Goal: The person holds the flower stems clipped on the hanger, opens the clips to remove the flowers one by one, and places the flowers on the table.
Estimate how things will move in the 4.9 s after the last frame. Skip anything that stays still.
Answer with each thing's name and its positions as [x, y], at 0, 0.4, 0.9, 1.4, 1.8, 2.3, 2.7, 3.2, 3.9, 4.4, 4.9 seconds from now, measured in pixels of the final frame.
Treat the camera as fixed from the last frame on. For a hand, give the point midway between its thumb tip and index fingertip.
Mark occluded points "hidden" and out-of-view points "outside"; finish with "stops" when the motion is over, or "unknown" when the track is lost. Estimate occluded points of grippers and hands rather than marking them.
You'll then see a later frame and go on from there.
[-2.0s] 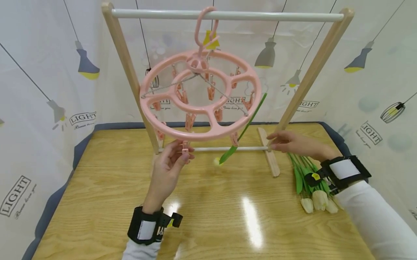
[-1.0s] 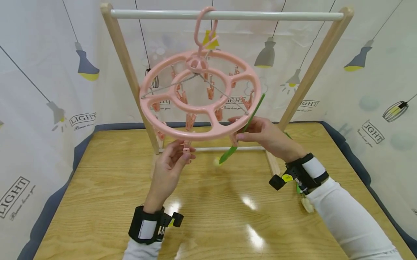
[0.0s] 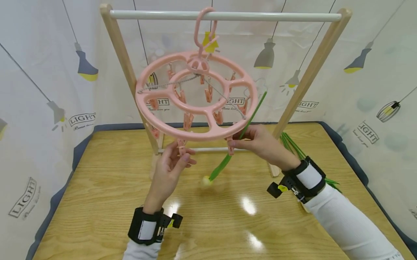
yellow tulip with green stem: [237, 142] [236, 143] [231, 148] [224, 151] [216, 153] [212, 155] [211, 155] [208, 156] stops
left hand: [189, 147] [193, 156] [197, 158] [202, 155] [209, 157] [210, 162] [210, 161] [206, 165] [206, 149] [209, 147] [212, 149]
right hand: [228, 141] [225, 145] [220, 149] [212, 151] [207, 150] [210, 146] [223, 142] [236, 133] [246, 125] [245, 127] [243, 127]

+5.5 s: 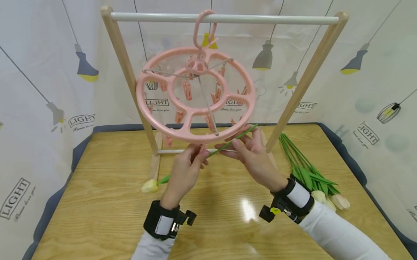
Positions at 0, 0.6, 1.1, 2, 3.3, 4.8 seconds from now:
yellow tulip with green stem: [205, 158] [205, 158] [207, 157] [249, 140] [328, 103] [350, 117]
right hand: [236, 130] [230, 135] [231, 133] [261, 118] [337, 73] [336, 97]

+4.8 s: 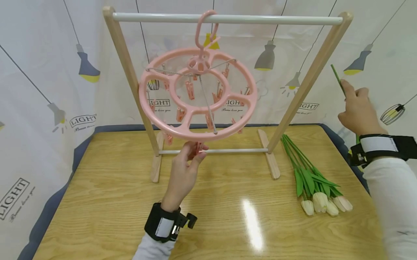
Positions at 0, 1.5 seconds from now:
yellow tulip with green stem: [354, 118] [318, 162]
right hand: [339, 98] [297, 145]

